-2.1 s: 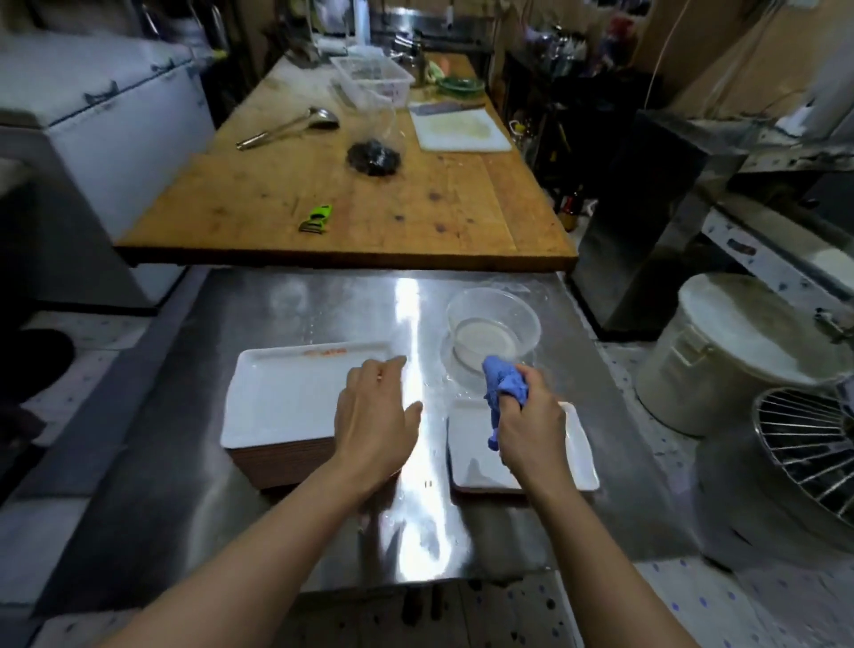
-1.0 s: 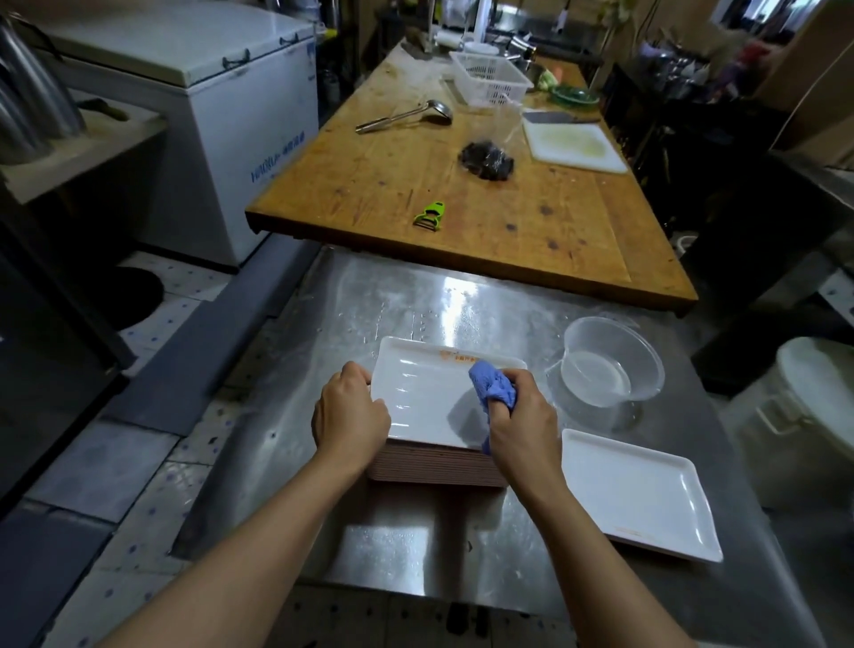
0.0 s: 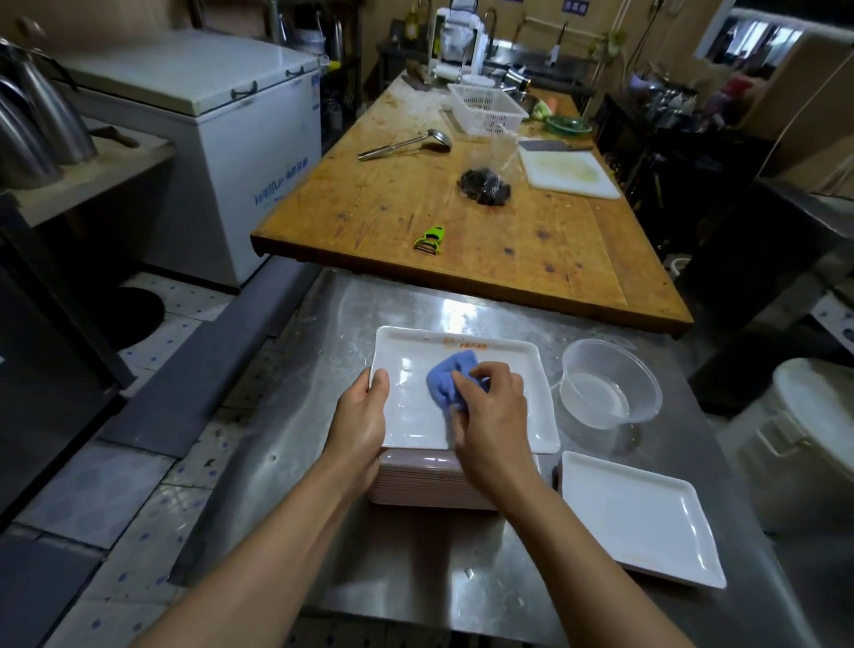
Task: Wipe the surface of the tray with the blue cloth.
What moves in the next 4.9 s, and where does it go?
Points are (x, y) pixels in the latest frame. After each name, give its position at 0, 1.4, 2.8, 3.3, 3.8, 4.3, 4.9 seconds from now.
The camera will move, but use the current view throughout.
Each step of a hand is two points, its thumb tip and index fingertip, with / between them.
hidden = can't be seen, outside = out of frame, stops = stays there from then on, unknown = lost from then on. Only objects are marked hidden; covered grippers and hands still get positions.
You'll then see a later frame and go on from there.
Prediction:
blue cloth: (451, 379) (530, 419) (470, 295) (533, 342) (619, 384) (715, 381) (630, 424)
white and red rectangular tray: (462, 390) (479, 380) (521, 423) (516, 419) (500, 363) (588, 339) (512, 369)
left hand: (381, 371)/(408, 374) (385, 351)/(411, 353) (437, 369)/(468, 364) (422, 364)/(443, 354) (416, 349)/(432, 337) (488, 339)/(458, 348) (478, 322)/(499, 329)
right hand: (454, 401)/(455, 381) (549, 424)/(539, 425) (485, 311)/(477, 286) (527, 341)/(524, 328) (607, 378)/(615, 385) (699, 384)/(718, 378) (629, 441)/(636, 397)

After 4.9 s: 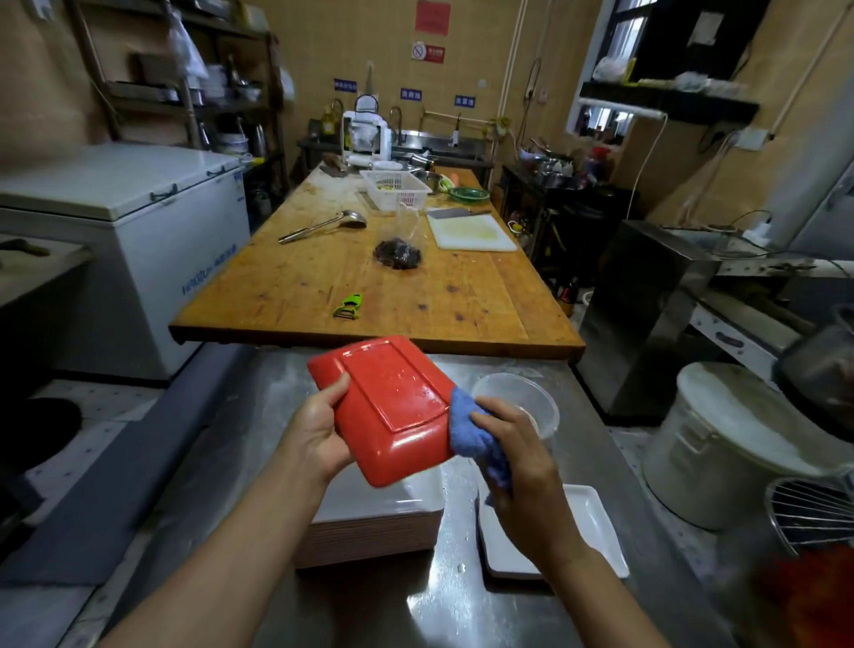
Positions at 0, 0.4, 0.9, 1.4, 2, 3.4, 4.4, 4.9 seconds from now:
blue cloth: (474, 434) (398, 419) (354, 368) (432, 376) (457, 449) (683, 559) (590, 508) (447, 475)
white and red rectangular tray: (390, 408) (403, 406) (409, 457) (399, 436) (438, 422) (563, 524) (537, 522) (537, 522)
left hand: (357, 373)/(381, 376) (371, 374)/(391, 370) (393, 406)/(402, 371) (360, 392)/(376, 377) (398, 389)/(409, 380) (593, 554)/(602, 525) (533, 518)/(510, 454) (313, 483)/(282, 452)
right hand: (478, 449)/(472, 411) (376, 452)/(374, 401) (363, 370)/(343, 344) (438, 385)/(426, 349) (437, 496)/(425, 448) (694, 548)/(685, 528) (599, 499)/(590, 480) (454, 461)/(453, 449)

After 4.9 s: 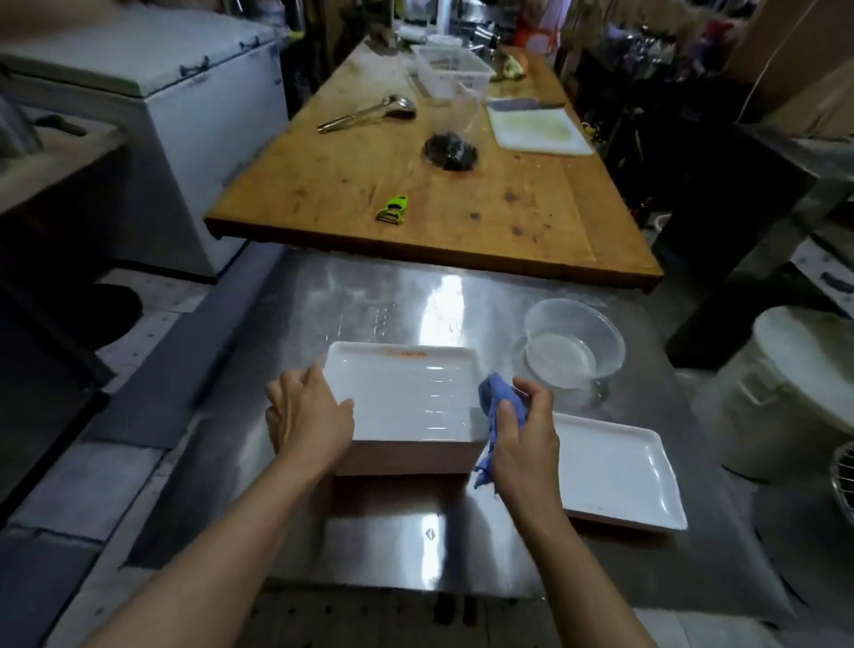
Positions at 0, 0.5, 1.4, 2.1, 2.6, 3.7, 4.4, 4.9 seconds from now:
blue cloth: (498, 409) (437, 393) (340, 396) (401, 419) (430, 373) (455, 274) (503, 311) (565, 304)
white and red rectangular tray: (403, 391) (403, 391) (403, 391) (403, 391) (391, 377) (403, 335) (418, 327) (484, 313)
left hand: (347, 398)/(316, 362) (324, 408)/(326, 382) (328, 413)/(328, 395) (328, 400)/(320, 377) (317, 386)/(309, 365) (312, 314)/(348, 286) (321, 267)/(340, 250) (400, 263)/(372, 251)
right hand: (507, 395)/(507, 380) (452, 392)/(446, 389) (346, 406)/(341, 400) (410, 432)/(401, 414) (424, 390)/(439, 344) (469, 239)/(451, 234) (479, 293)/(449, 268) (555, 313)/(537, 269)

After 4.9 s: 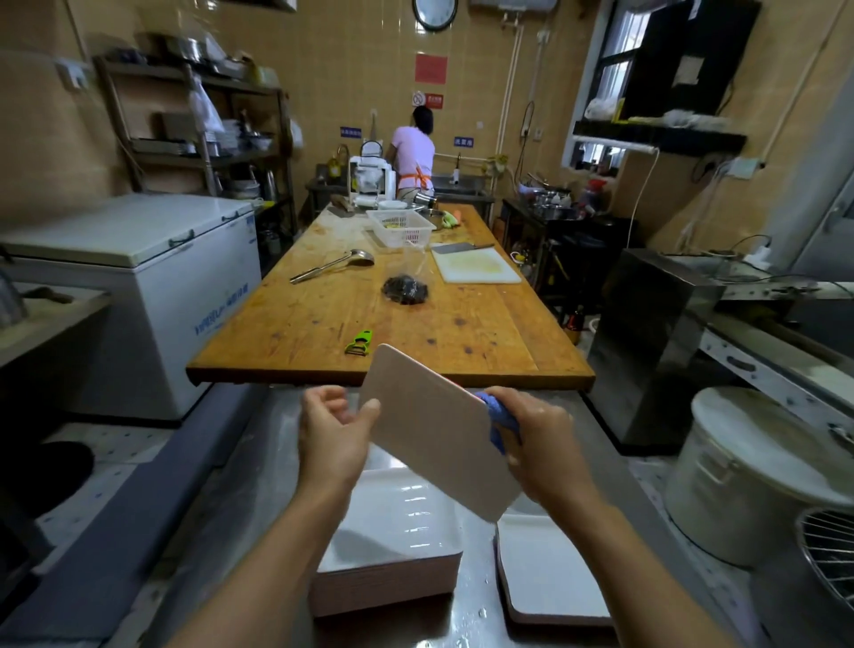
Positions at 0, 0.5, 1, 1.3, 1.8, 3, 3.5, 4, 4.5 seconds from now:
blue cloth: (498, 417) (456, 446) (421, 408) (392, 410) (462, 416) (490, 442) (596, 501) (689, 579) (697, 591)
white and red rectangular tray: (440, 430) (413, 407) (439, 458) (448, 482) (432, 459) (485, 477) (533, 480) (567, 536) (572, 561)
left hand: (373, 399)/(351, 391) (415, 405)/(430, 398) (442, 450)/(442, 414) (428, 469)/(442, 426) (419, 456)/(420, 411) (482, 460)/(486, 427) (528, 472)/(544, 451) (592, 560)/(611, 540) (611, 595)/(615, 578)
right hand: (492, 424)/(474, 393) (455, 464)/(444, 421) (427, 391)/(405, 354) (394, 391)/(371, 364) (462, 397)/(455, 360) (490, 434)/(481, 391) (603, 483)/(592, 464) (688, 558)/(693, 555) (695, 569)/(699, 566)

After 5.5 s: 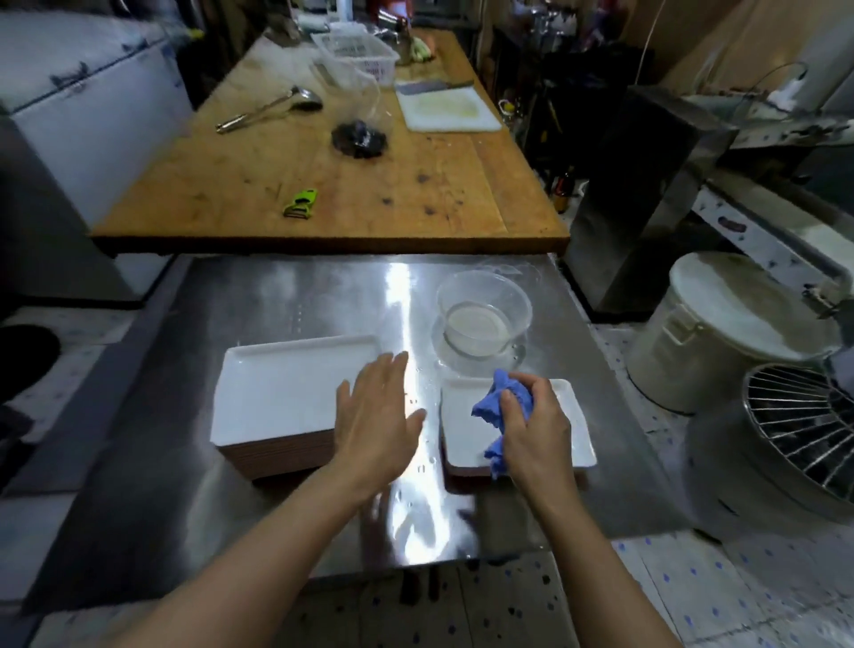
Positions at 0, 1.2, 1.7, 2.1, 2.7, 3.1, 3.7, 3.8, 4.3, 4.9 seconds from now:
blue cloth: (500, 406) (318, 363) (244, 385) (248, 424) (355, 374) (346, 373) (415, 375) (420, 380) (428, 359) (296, 225)
white and red rectangular tray: (296, 389) (296, 389) (296, 389) (296, 389) (296, 389) (296, 389) (301, 384) (303, 383) (299, 359) (316, 357)
left hand: (420, 400)/(399, 342) (215, 408)/(220, 382) (224, 409)/(221, 385) (206, 416)/(222, 400) (212, 410)/(223, 392) (212, 410)/(221, 395) (313, 424)/(312, 421) (294, 452)/(302, 444) (302, 348)/(293, 346) (273, 301)/(283, 305)
right hand: (505, 383)/(505, 380) (328, 370)/(323, 352) (256, 395)/(237, 372) (251, 440)/(236, 419) (368, 390)/(362, 375) (357, 384)/(350, 363) (441, 389)/(416, 380) (446, 393)/(424, 386) (441, 355)/(424, 339) (316, 256)/(302, 192)

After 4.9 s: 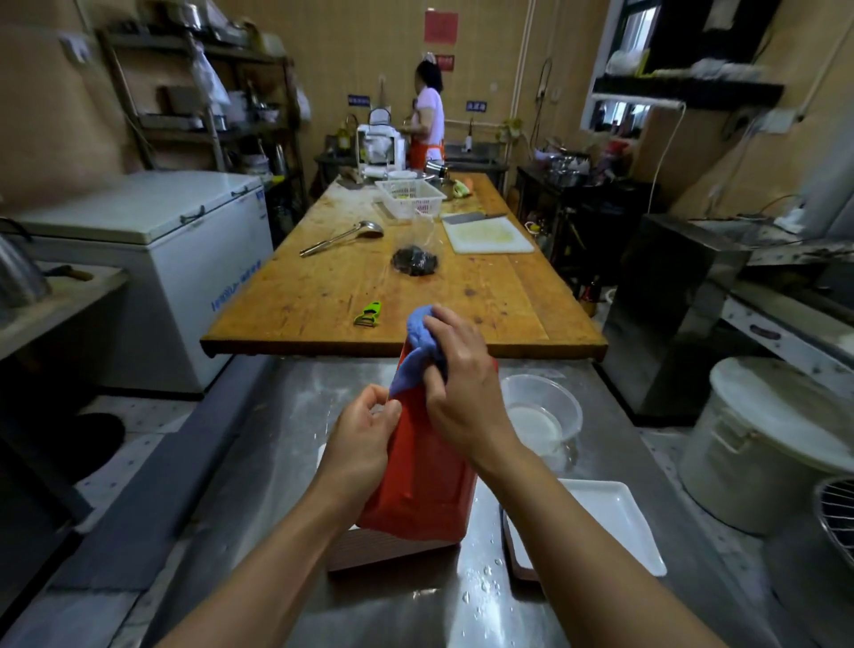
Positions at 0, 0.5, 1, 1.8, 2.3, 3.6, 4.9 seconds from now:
blue cloth: (420, 346) (461, 353) (461, 381) (525, 394) (446, 379) (528, 410) (602, 444)
white and red rectangular tray: (427, 448) (414, 428) (411, 391) (434, 409) (439, 417) (442, 417) (505, 446)
left hand: (397, 401)/(408, 405) (377, 397)/(388, 412) (360, 371)/(369, 384) (331, 326)/(400, 363) (390, 374)/(418, 388) (389, 403)/(410, 404) (473, 466)/(473, 461)
right hand: (433, 368)/(425, 323) (471, 341)/(452, 325) (467, 380)/(474, 343) (508, 397)/(497, 367) (454, 391)/(444, 346) (528, 426)/(533, 378) (622, 388)/(571, 390)

